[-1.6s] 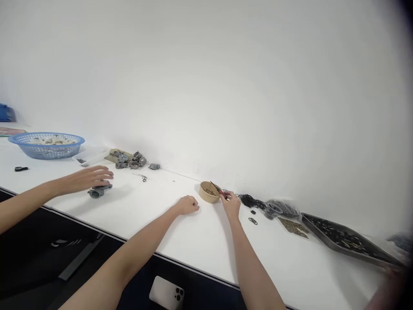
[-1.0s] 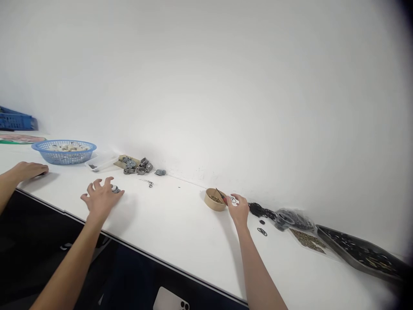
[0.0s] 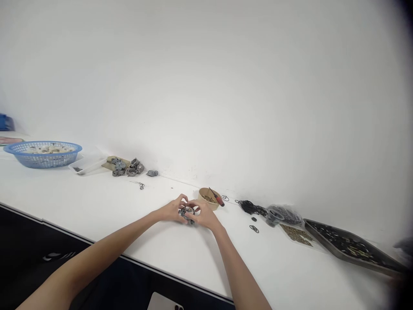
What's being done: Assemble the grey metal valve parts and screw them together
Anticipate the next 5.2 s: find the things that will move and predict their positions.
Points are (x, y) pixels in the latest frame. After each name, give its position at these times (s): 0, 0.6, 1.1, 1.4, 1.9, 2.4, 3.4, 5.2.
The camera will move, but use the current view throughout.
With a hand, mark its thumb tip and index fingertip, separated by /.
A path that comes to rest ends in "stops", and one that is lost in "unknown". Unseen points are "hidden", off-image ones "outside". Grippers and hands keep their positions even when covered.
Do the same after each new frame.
grey metal valve cover: (120, 166) (120, 166) (120, 166) (122, 164) (127, 161) (187, 191) (190, 209) (192, 209)
left hand: (187, 226)/(191, 202) (134, 172)/(131, 169) (121, 169)/(115, 166) (122, 168)/(115, 166) (131, 164)/(127, 158) (184, 182)/(182, 178) (188, 203)/(189, 201) (193, 224)/(200, 202)
right hand: (187, 214)/(185, 206) (187, 212)/(185, 210) (188, 211)/(185, 210) (188, 211)/(186, 210) (188, 212)/(187, 210) (189, 214)/(190, 196) (205, 197)/(204, 196) unknown

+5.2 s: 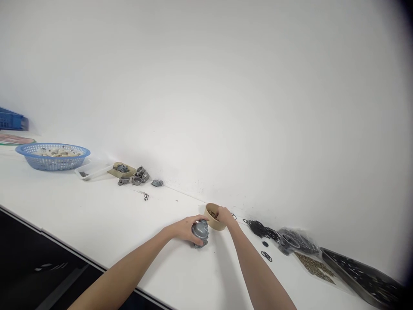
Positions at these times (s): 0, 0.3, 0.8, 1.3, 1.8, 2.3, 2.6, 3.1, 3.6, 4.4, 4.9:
left hand: (202, 248)/(209, 221) (201, 249)/(208, 221) (205, 237)/(209, 217) (206, 220)/(207, 213) (205, 218)/(207, 217) (207, 221)/(208, 220) (207, 222)/(210, 222) (197, 226)/(196, 224) (195, 229)/(194, 227) (194, 229)/(195, 227) (201, 249)/(208, 223)

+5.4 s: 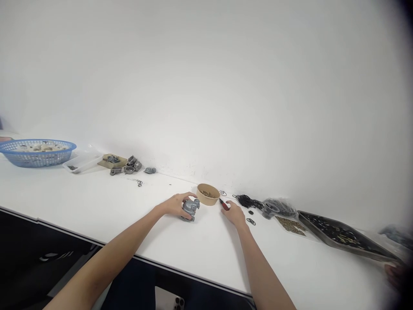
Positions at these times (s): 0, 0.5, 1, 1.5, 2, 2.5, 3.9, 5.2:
red-handled screwdriver: (224, 204) (246, 193) (232, 195) (218, 202) (215, 202) stops
left hand: (191, 220)/(198, 199) (191, 219)/(197, 197) (193, 219)/(192, 204) stops
right hand: (224, 209)/(227, 203) (252, 195)/(251, 195) (238, 189)/(242, 189) (221, 194)/(226, 194) (218, 195)/(222, 195) (219, 198)/(222, 198) stops

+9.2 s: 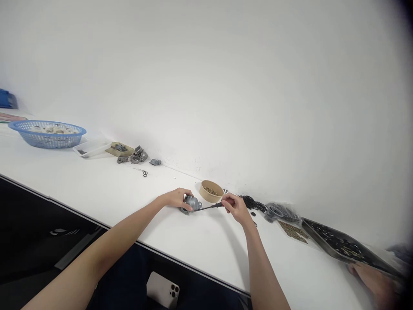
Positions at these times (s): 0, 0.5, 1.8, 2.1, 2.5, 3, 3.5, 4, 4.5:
red-handled screwdriver: (218, 205) (218, 205) (222, 199) stops
right hand: (222, 200)/(223, 203) (223, 202)/(224, 203) (228, 195)/(227, 199) (228, 195)/(228, 199) (228, 195)/(227, 199) (224, 198)/(224, 199) (224, 197)/(223, 197) (229, 196)/(228, 197) (229, 195)/(227, 198)

